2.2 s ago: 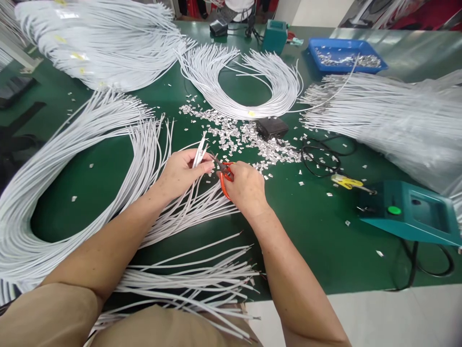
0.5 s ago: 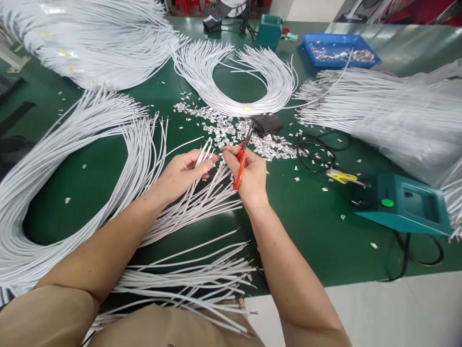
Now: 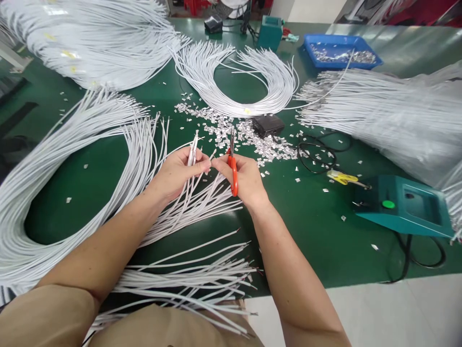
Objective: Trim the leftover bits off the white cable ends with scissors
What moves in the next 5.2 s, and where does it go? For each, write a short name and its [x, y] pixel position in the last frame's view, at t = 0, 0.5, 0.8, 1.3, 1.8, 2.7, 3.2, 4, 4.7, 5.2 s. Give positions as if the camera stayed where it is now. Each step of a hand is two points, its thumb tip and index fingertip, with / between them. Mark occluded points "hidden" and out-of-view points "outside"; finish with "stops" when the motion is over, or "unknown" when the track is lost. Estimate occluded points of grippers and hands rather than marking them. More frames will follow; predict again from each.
red-handled scissors: [232, 165] [223, 169] [221, 169] [238, 160] [237, 159] [237, 160] [232, 163] [221, 170] [225, 169] [236, 161]
left hand: [213, 164]/[199, 163] [210, 163]/[199, 161] [209, 163]/[197, 162] [211, 164]/[201, 163] [212, 165]/[200, 166] [215, 169]/[216, 157] [214, 169]/[208, 157] [212, 166]/[200, 156] [212, 165]/[200, 155] [214, 168]/[204, 157]
right hand: [214, 160]/[216, 168] [220, 169]/[227, 179] [219, 170]/[224, 179] [221, 158]/[217, 158] [216, 158]/[216, 159] [221, 156]/[219, 157] [209, 163]/[210, 161] [217, 171]/[223, 179] [222, 170]/[226, 177] [216, 160]/[214, 159]

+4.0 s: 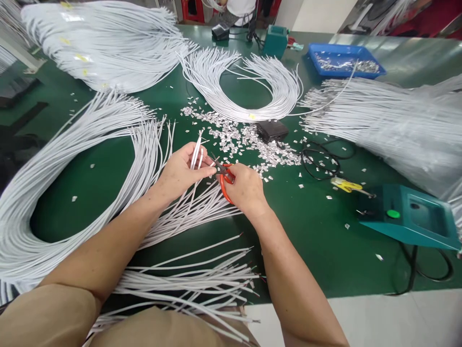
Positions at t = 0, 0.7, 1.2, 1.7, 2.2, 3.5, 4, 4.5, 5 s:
red-handled scissors: [224, 173] [229, 173] [240, 166] [240, 165] [232, 171] [238, 167] [235, 171] [227, 173] [227, 173]
left hand: [217, 170]/[205, 159] [217, 169]/[206, 158] [219, 172]/[209, 161] [220, 174]/[211, 169] [216, 163]/[219, 153] [222, 174]/[222, 158] [218, 169]/[214, 160] [218, 169]/[207, 161] [217, 166]/[205, 161]
right hand: [221, 175]/[227, 183] [226, 174]/[230, 181] [221, 164]/[219, 163] [223, 164]/[223, 164] [223, 167]/[225, 173] [218, 162]/[219, 169] [223, 165]/[224, 170] [226, 175]/[231, 183] [227, 174]/[233, 182]

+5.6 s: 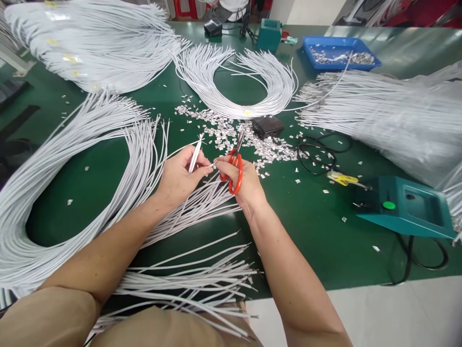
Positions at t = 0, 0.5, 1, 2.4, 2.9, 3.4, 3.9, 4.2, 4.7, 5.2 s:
red-handled scissors: [235, 163] [231, 168] [236, 162] [235, 163] [224, 169] [224, 171] [224, 170] [237, 164] [232, 164] [230, 165]
left hand: [212, 167]/[204, 165] [210, 166]/[199, 165] [212, 163]/[216, 148] [217, 167]/[210, 163] [212, 164]/[211, 158] [210, 164]/[201, 161] [207, 162]/[195, 166] [211, 164]/[200, 166] [210, 166]/[206, 163] [208, 163]/[203, 158]
right hand: [216, 161]/[216, 161] [213, 159]/[214, 162] [219, 156]/[218, 160] [216, 157]/[216, 162] [224, 170]/[227, 178] [223, 169]/[227, 178] [223, 171]/[229, 180] [221, 160]/[219, 161] [213, 163]/[214, 163] [213, 160]/[215, 163]

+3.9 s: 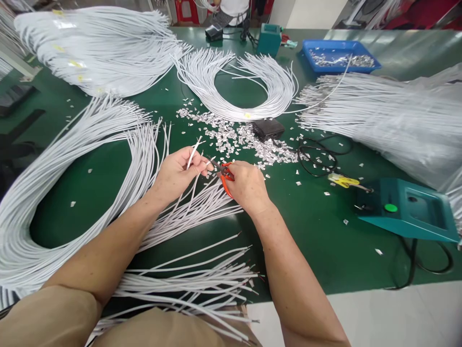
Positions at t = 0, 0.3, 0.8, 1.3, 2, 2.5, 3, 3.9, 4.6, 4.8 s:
red-handled scissors: [224, 173] [237, 167] [232, 166] [231, 168] [220, 173] [223, 173] [232, 167] [226, 169] [229, 171] [230, 168]
left hand: [208, 164]/[196, 168] [211, 167]/[201, 168] [211, 169]/[207, 166] [209, 165]/[204, 160] [209, 165]/[201, 159] [210, 165]/[200, 160] [209, 168]/[204, 168] [209, 163]/[212, 152] [209, 163]/[213, 158] [209, 164]/[212, 154]
right hand: [224, 173]/[230, 182] [222, 162]/[220, 163] [214, 165]/[215, 166] [214, 162]/[216, 166] [218, 174]/[223, 181] [219, 173]/[223, 180] [214, 165]/[216, 166] [227, 168]/[226, 173] [233, 165]/[236, 177] [224, 166]/[234, 175]

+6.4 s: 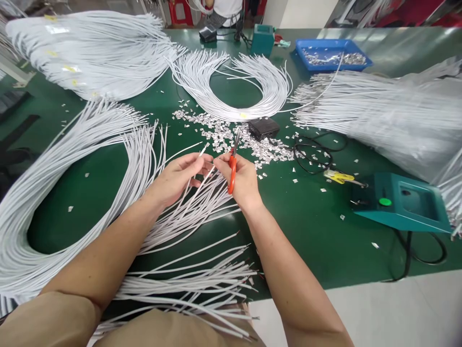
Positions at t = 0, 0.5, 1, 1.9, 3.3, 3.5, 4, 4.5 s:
red-handled scissors: [233, 162] [236, 162] [222, 171] [221, 171] [260, 164] [278, 176] [313, 167] [312, 196]
small bunch of white cables: [200, 176] [207, 179] [202, 177] [200, 177] [192, 247] stops
left hand: [206, 159]/[213, 160] [216, 176]/[217, 159] [210, 167]/[210, 160] [208, 166]/[208, 160] [205, 172]/[206, 157] [202, 187]/[205, 173] [302, 289]/[307, 273] [190, 225]/[189, 184]
right hand: [213, 159]/[216, 165] [214, 156]/[218, 167] [217, 172]/[224, 177] [218, 172]/[224, 179] [252, 164]/[257, 172] [268, 165]/[273, 173] [321, 141]/[319, 144] [304, 174]/[303, 179]

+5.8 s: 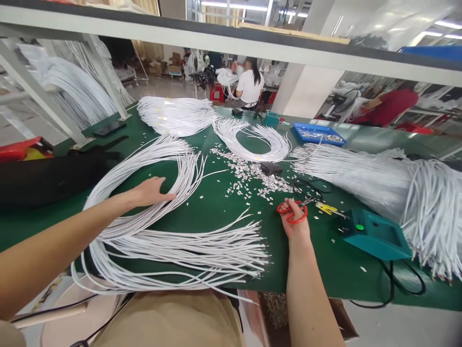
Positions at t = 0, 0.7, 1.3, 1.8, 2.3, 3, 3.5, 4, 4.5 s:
red-handled scissors: [297, 209] [291, 209] [290, 209] [285, 208] [274, 205] [260, 181] [257, 177] [257, 180] [259, 170]
thick bunch of white cables: [174, 196] [182, 199] [194, 197] [206, 196] [217, 206] [215, 204] stops
left hand: [178, 198]/[171, 185] [181, 205]/[180, 200] unknown
right hand: [288, 198]/[289, 200] [284, 199]/[284, 205] [282, 199]/[280, 207] [277, 197]/[276, 207] [263, 192]/[260, 199] [248, 167]/[240, 172] [250, 162]/[236, 170] [250, 165]/[238, 173] [248, 159]/[242, 167]

